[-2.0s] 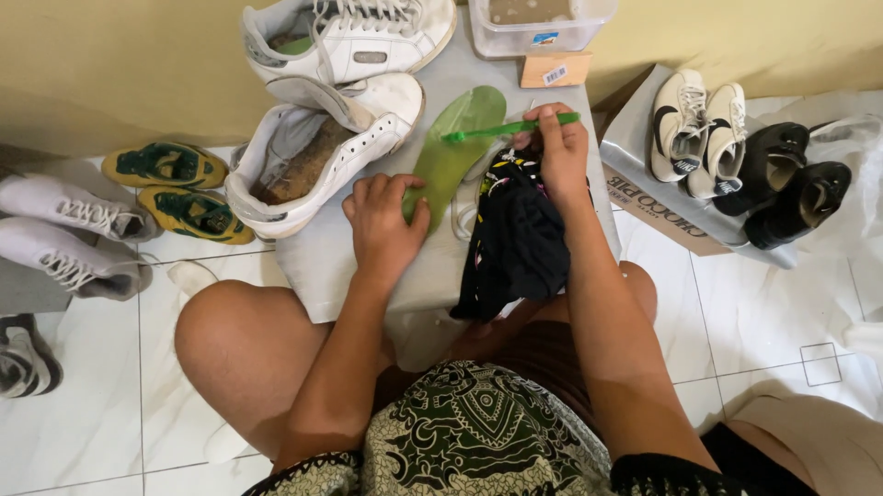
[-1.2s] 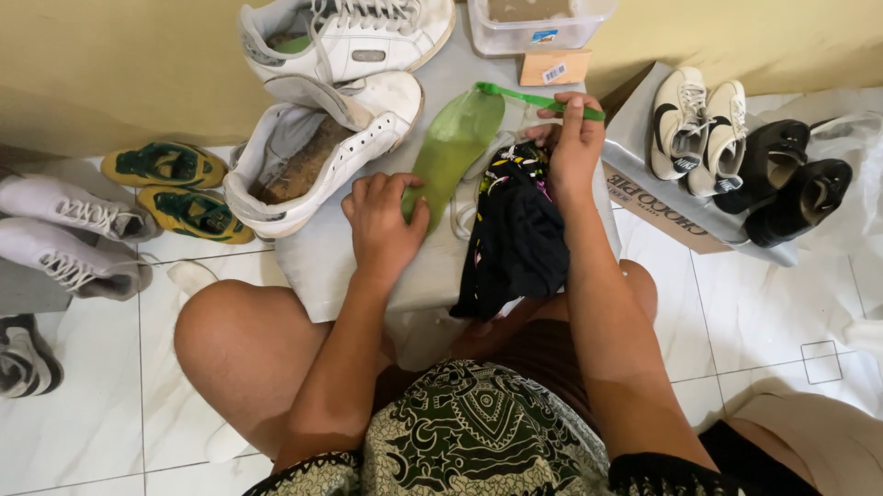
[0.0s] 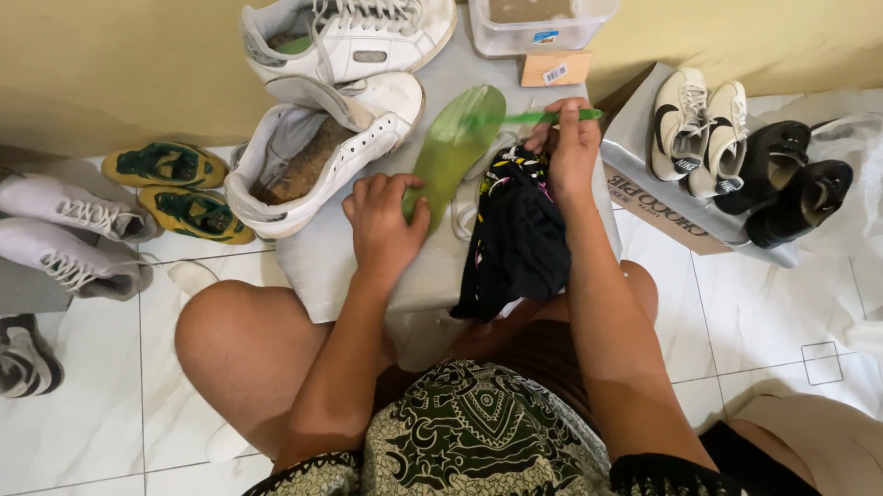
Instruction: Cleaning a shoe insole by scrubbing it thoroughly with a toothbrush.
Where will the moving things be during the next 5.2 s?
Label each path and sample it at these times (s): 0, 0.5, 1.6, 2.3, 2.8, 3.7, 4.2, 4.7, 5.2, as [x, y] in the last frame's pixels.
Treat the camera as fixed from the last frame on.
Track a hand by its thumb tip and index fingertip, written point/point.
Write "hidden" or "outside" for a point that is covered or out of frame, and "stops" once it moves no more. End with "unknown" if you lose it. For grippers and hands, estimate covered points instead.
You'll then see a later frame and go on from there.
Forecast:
green toothbrush: [533, 118] [540, 119] [539, 105] [522, 113] [549, 116] [561, 105] [545, 130] [551, 124] [544, 126]
right hand: [576, 104]/[554, 107] [589, 104]/[566, 109] [580, 104]/[559, 104] [559, 105]/[540, 111] [599, 107]/[574, 110] [611, 109]/[588, 104] [596, 108]/[569, 119] [603, 109]/[576, 115] [595, 109]/[567, 116]

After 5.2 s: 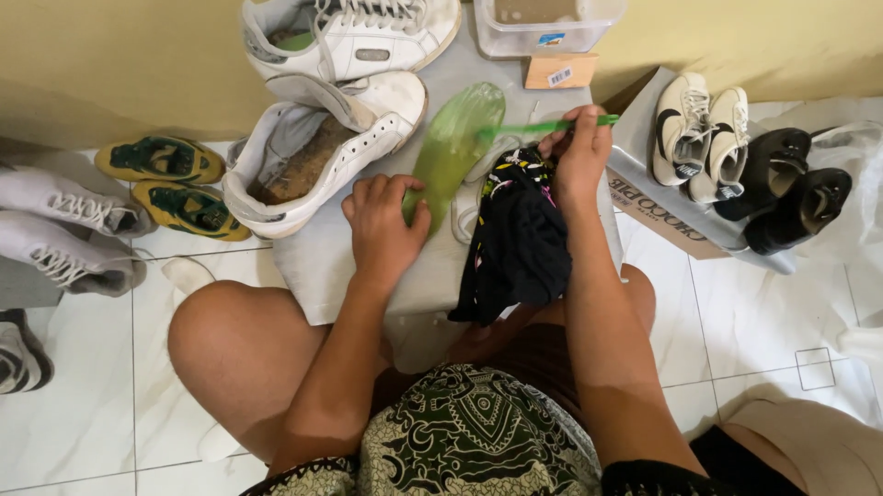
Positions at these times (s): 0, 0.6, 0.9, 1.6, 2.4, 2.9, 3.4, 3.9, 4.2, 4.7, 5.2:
green toothbrush: [548, 127] [525, 126] [532, 111] outside outside stops
black patterned cloth: [513, 236] [513, 236] [513, 236] [513, 236] [515, 236] [504, 193] [504, 195] [497, 197] [494, 189] [500, 189] [509, 209]
left hand: [423, 203]/[419, 191] [423, 205]/[419, 191] [422, 205]/[418, 191] [415, 206]/[413, 186] [415, 211]/[409, 164] [417, 210]/[414, 164] [417, 199]/[416, 167] [414, 197]/[424, 177] stops
right hand: [600, 111]/[571, 117] [564, 108]/[543, 115] [565, 107]/[548, 106] outside [534, 173]/[530, 162] [473, 98]/[468, 91] [438, 161]/[432, 149] [442, 123]/[440, 124] [456, 106]/[456, 103] [466, 112]/[466, 103] [451, 172]/[448, 171]

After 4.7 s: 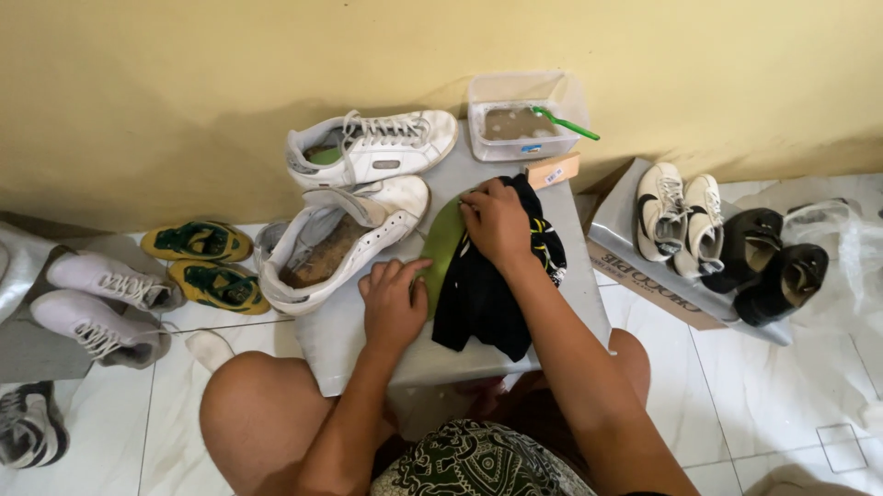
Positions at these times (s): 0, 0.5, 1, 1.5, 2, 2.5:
black patterned cloth: [497, 273] [505, 292] [500, 281] [511, 294] [519, 297] [526, 291]
right hand: [464, 209]/[464, 201] [452, 262]/[450, 261] [479, 203]/[479, 201] [468, 246]/[483, 254] [493, 246]/[497, 249] [593, 134]/[609, 128]

